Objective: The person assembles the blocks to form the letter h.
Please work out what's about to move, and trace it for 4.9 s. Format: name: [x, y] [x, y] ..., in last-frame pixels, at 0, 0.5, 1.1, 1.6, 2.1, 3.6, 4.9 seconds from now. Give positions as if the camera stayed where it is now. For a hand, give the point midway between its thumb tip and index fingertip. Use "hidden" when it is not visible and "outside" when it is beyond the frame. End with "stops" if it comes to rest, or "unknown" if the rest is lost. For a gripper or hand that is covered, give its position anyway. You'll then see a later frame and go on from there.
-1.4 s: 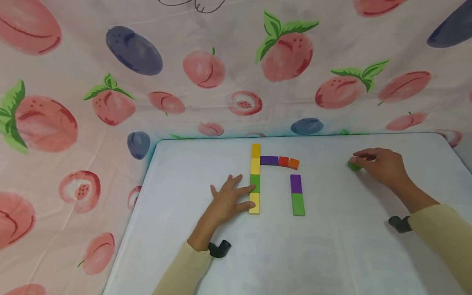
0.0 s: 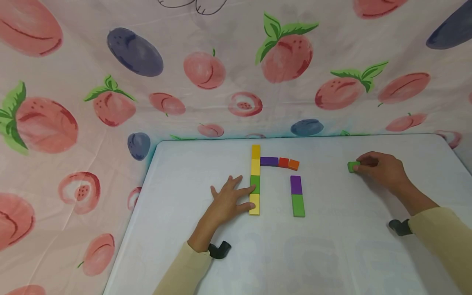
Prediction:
small green square block: [353, 166] [347, 167] [328, 166] [315, 167] [303, 168] [294, 175] [295, 175]
right hand: [356, 164] [349, 164] [330, 163] [317, 164] [305, 166] [299, 173] [295, 193]

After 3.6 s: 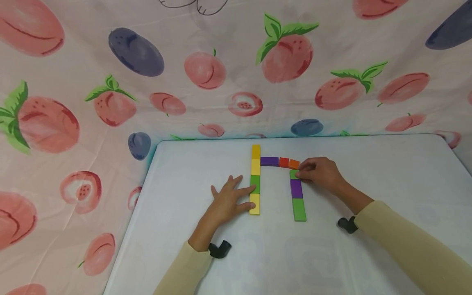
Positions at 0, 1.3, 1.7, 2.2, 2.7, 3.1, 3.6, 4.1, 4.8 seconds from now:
right hand: [299, 173] [295, 192] [296, 195] [298, 194] [299, 194] [299, 192] [311, 172] [333, 151] [313, 180]

